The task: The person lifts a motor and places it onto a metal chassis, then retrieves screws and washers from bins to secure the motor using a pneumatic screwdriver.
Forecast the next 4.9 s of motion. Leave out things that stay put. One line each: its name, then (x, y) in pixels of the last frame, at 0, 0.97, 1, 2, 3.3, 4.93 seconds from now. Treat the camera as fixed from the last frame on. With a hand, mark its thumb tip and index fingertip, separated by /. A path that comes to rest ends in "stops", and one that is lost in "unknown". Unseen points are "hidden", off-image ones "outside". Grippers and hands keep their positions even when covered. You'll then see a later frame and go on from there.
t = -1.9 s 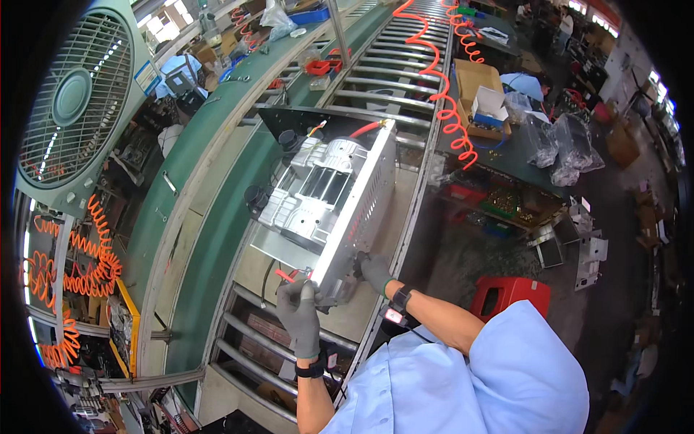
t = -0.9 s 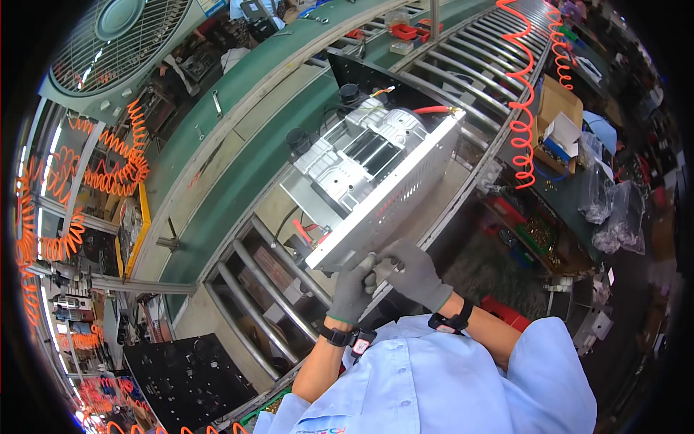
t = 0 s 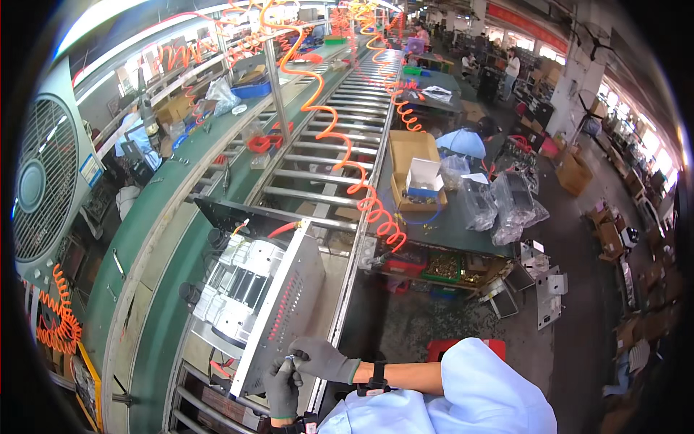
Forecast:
left hand: (287, 360)/(291, 362) (258, 374)/(253, 368) (251, 373)/(246, 366) (250, 366)/(245, 360) (278, 422)/(276, 417) (311, 416)/(322, 416)
right hand: (297, 361)/(293, 350) (286, 344)/(282, 341) (283, 343)/(281, 340) (277, 346)/(276, 340) (322, 377)/(323, 376) (322, 417)/(338, 423)

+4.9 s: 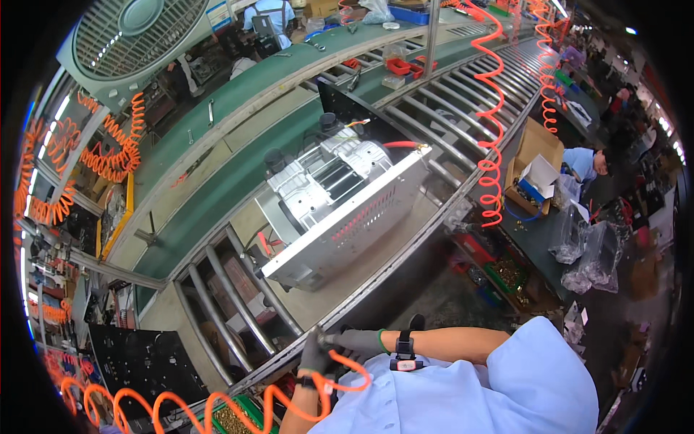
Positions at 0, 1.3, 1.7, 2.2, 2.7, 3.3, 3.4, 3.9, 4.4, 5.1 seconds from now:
pneumatic screwdriver with orange coiled hose: (324, 342) (381, 287) (375, 287) (394, 279) (398, 274) (377, 290) (372, 292) (365, 291) (361, 288) (369, 294)
left hand: (315, 332)/(325, 337) (353, 263)/(375, 263) (362, 300)/(360, 299) (399, 306)/(396, 305) (407, 305)/(404, 305) (394, 319)/(394, 320) (374, 318)/(372, 321) (333, 252)/(347, 249) (330, 243)/(342, 248) (338, 257)/(352, 255)
right hand: (327, 339)/(335, 353) (382, 294)/(386, 305) (382, 282)/(378, 305) (397, 274)/(388, 289) (400, 276)/(395, 288) (379, 295)/(379, 306) (374, 298)/(374, 309) (366, 300)/(369, 309) (360, 298)/(366, 306) (367, 307)/(371, 310)

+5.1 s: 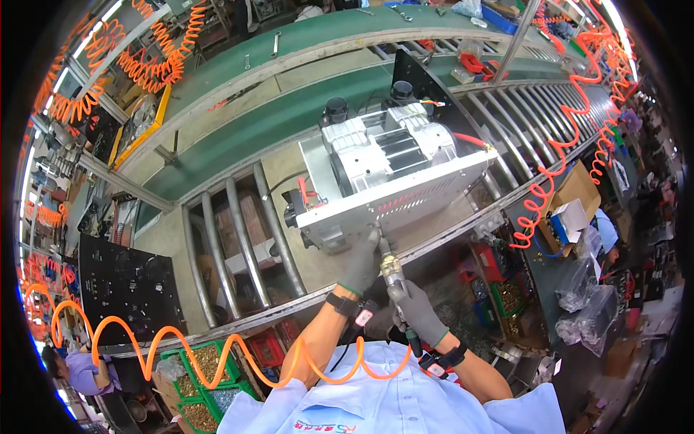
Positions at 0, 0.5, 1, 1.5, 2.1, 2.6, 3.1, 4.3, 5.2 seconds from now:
pneumatic screwdriver with orange coiled hose: (394, 277) (388, 277) (391, 273) (413, 277) (455, 239) (452, 238) (476, 231) (456, 223) (402, 272)
left hand: (373, 229)/(387, 231) (369, 234)/(378, 235) (369, 230)/(383, 229) (396, 237)/(409, 242) (435, 204)/(441, 208) (432, 202)/(436, 205) (453, 185)/(461, 190) (448, 180)/(456, 186) (398, 282)/(393, 270)
right hand: (390, 289)/(391, 293) (382, 285)/(384, 286) (384, 283)/(390, 284) (409, 288)/(411, 289) (456, 247)/(456, 249) (456, 246)/(454, 246) (477, 245)/(475, 244) (450, 239)/(446, 233) (416, 282)/(409, 276)

